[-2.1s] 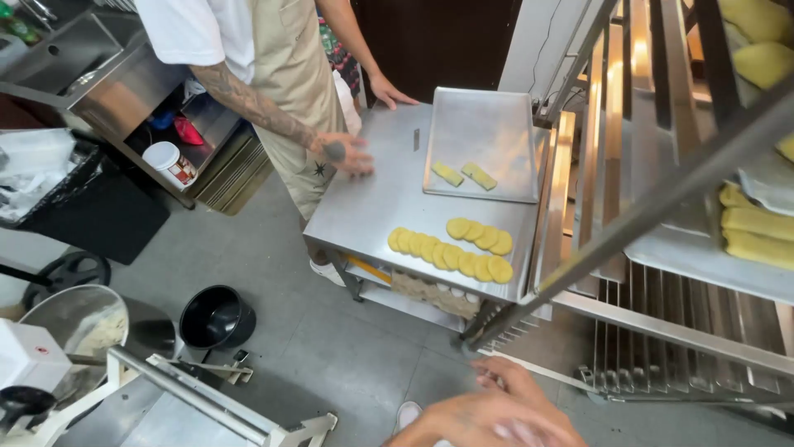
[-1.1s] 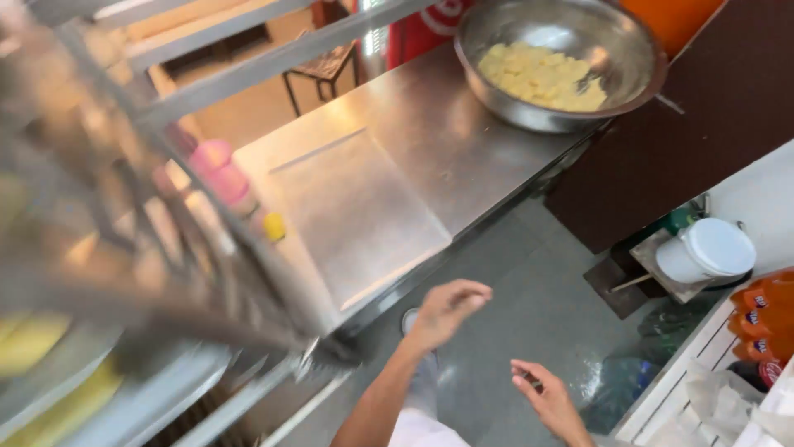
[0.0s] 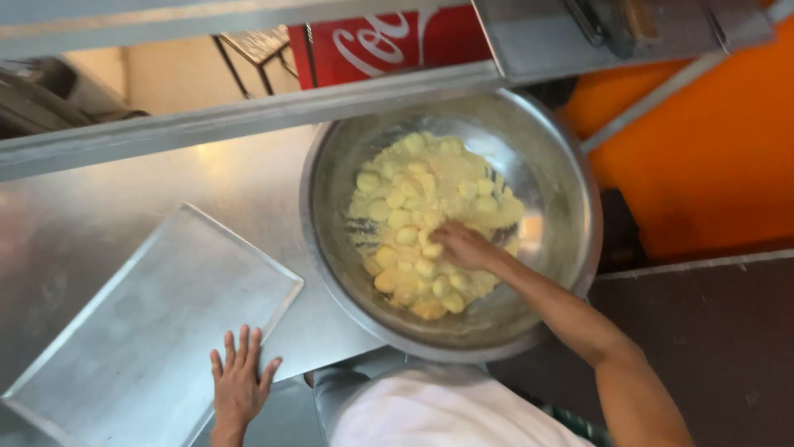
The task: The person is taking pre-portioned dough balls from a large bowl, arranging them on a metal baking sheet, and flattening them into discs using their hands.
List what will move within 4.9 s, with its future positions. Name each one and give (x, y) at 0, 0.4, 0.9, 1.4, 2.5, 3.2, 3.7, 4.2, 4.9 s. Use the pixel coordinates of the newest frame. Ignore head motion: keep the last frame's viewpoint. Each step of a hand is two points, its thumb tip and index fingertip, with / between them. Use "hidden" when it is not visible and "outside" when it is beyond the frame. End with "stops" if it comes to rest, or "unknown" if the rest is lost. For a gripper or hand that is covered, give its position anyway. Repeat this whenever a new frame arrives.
metal baking sheet: (155, 344) (155, 344) (155, 344) (155, 344) (155, 344) (155, 344) (155, 344) (121, 368) (185, 331)
yellow dough ball: hidden hidden hidden hidden (128, 323) (33, 353) (33, 353) (33, 353) (44, 336)
yellow dough ball: hidden hidden hidden hidden hidden (115, 338) (121, 312) stops
yellow dough ball: hidden hidden hidden hidden (177, 304) (102, 305) (113, 293) (112, 316) (138, 294)
yellow dough ball: hidden hidden hidden hidden (278, 248) (206, 265) stops
yellow dough ball: hidden hidden hidden hidden (201, 315) (93, 270) (136, 268) stops
left hand: (277, 359)/(255, 327) (285, 278)/(287, 270) (413, 225)/(418, 214) (445, 239)/(442, 237) (160, 305)/(160, 290) (105, 315)/(87, 300) (157, 311)/(118, 284) (52, 413)/(37, 396) (57, 346)/(52, 322)
right hand: (440, 249)/(429, 238) (463, 211)/(458, 211) (453, 210)/(461, 202) (468, 240)/(470, 235) (257, 264)/(257, 239) (176, 261)/(171, 241) (233, 237)/(240, 221) (240, 308)/(240, 288) (128, 314)/(112, 289)

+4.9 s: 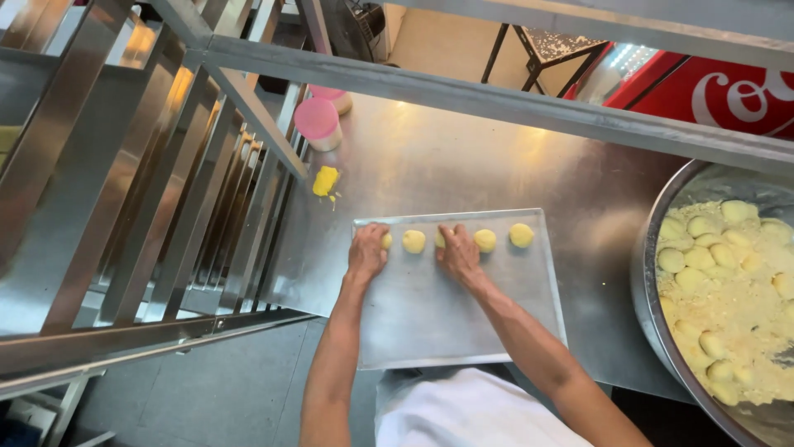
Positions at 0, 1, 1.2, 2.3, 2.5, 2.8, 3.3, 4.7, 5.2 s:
left hand: (383, 251)/(389, 232) (468, 255)/(471, 231) (387, 261)/(386, 239) (712, 335)/(714, 332) (679, 332)/(680, 324) (694, 295)/(695, 292) (668, 285)/(655, 275) (400, 288)/(397, 268) (415, 307)/(414, 298)
right hand: (439, 251)/(440, 227) (520, 246)/(528, 226) (524, 258)/(547, 229) outside (766, 382)/(769, 358) outside (746, 382)/(762, 367) (501, 277)/(513, 266) (538, 294)/(542, 274)

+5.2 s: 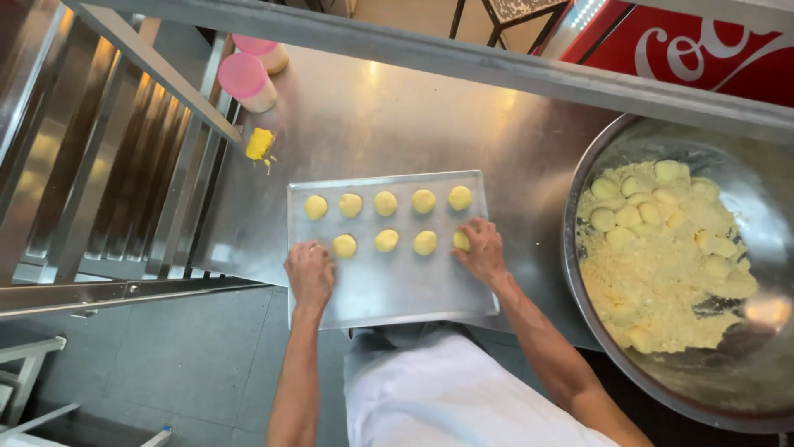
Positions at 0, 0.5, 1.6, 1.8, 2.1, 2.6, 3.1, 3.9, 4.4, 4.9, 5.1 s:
yellow dough ball: hidden hidden hidden hidden hidden hidden hidden hidden (528, 228) (338, 277) (320, 285)
yellow dough ball: hidden hidden hidden hidden hidden hidden hidden hidden (562, 239) (352, 287) (347, 291)
yellow dough ball: hidden hidden hidden hidden hidden hidden hidden hidden (654, 251) (420, 256) (430, 266)
yellow dough ball: hidden hidden hidden hidden hidden hidden hidden hidden (709, 277) (399, 289) (396, 312)
left hand: (332, 267)/(330, 258) (354, 261)/(352, 231) (310, 267)/(309, 247) (327, 264)/(324, 237) (359, 263)/(359, 232) (600, 222)/(601, 211) (634, 235)/(636, 219) (620, 197)/(611, 193) (558, 239)/(553, 226) (340, 292)/(342, 269) (323, 294)/(318, 271)
right hand: (454, 251)/(459, 232) (427, 256)/(415, 231) (373, 263)/(368, 235) (379, 255)/(378, 235) (373, 262)/(378, 228) (677, 232)/(685, 218) (735, 180)/(725, 170) (704, 239)/(710, 229) (695, 260)/(704, 253) (394, 290)/(397, 277) (390, 311)/(393, 286)

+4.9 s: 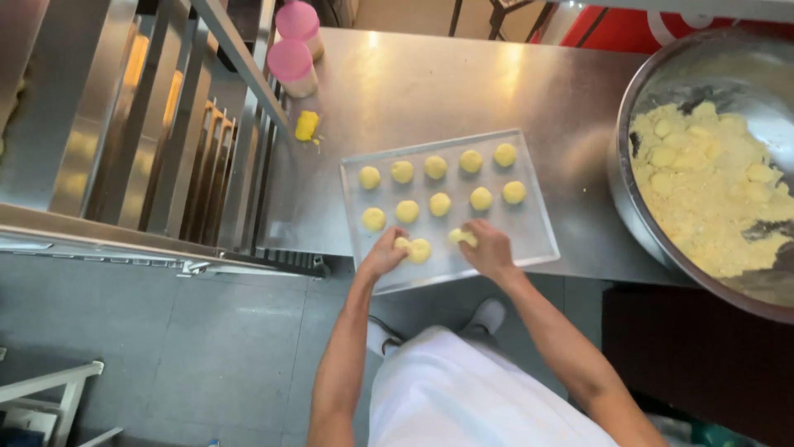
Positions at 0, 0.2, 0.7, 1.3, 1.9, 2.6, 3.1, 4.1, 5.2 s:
yellow dough ball: (402, 245) (386, 253) (420, 249) (425, 252) (418, 251) stops
yellow dough ball: (419, 250) (415, 254) (455, 249) (456, 250) (456, 250) (463, 242) (456, 240) stops
yellow dough ball: (458, 236) (468, 245) (468, 245) (468, 245) (481, 241) (489, 235) stops
yellow dough ball: (471, 240) (470, 265) (524, 236) (532, 231) (527, 236) (537, 230) (532, 229) (526, 222) (526, 222)
left hand: (408, 256)/(407, 235) (393, 260)/(384, 239) (460, 266)/(464, 241) (433, 263)/(432, 235) (387, 271)/(381, 248) (487, 232)/(483, 207) (412, 249)/(408, 220) (432, 265)/(405, 238) (496, 268)/(475, 234)
right hand: (465, 243)/(467, 230) (462, 266)/(462, 241) (515, 251)/(521, 225) (515, 251)/(515, 225) (483, 261)/(485, 232) (533, 243)/(534, 222) (523, 246)/(535, 221) (505, 249)/(518, 218) (471, 216)/(476, 191)

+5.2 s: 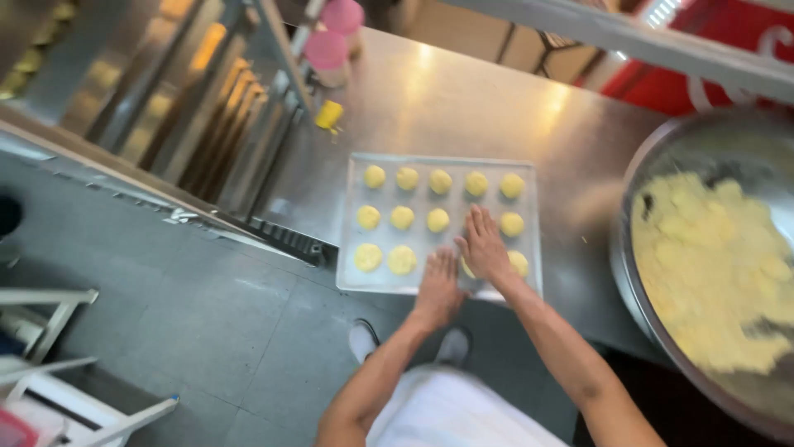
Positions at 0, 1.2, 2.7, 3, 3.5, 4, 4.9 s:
left hand: (468, 294)/(455, 256) (474, 244)/(457, 212) (424, 219)/(408, 192) (404, 223)/(382, 196) (403, 188)/(383, 160) (406, 185)/(386, 156) (440, 158)/(455, 158)
right hand: (456, 238)/(467, 214) (484, 241)/(506, 213) (493, 187)/(505, 169) (451, 197)/(466, 170) (428, 191)/(438, 166) (412, 195)/(425, 165) (459, 166)/(462, 140)

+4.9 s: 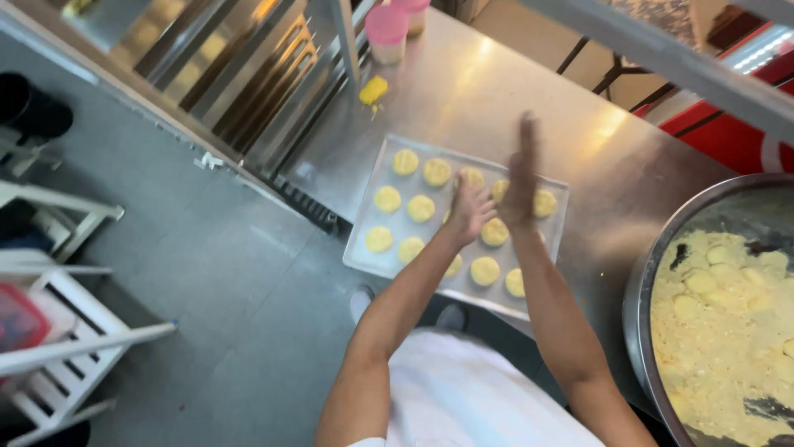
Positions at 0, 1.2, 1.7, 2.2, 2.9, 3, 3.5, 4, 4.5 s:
right hand: (485, 174)/(494, 149) (497, 222)/(515, 204) (483, 225)/(499, 205) (515, 252)/(536, 231) (445, 279)/(471, 254) (443, 282)/(471, 254) (487, 301)/(510, 278) (484, 298)/(511, 270) (500, 250)/(524, 229)

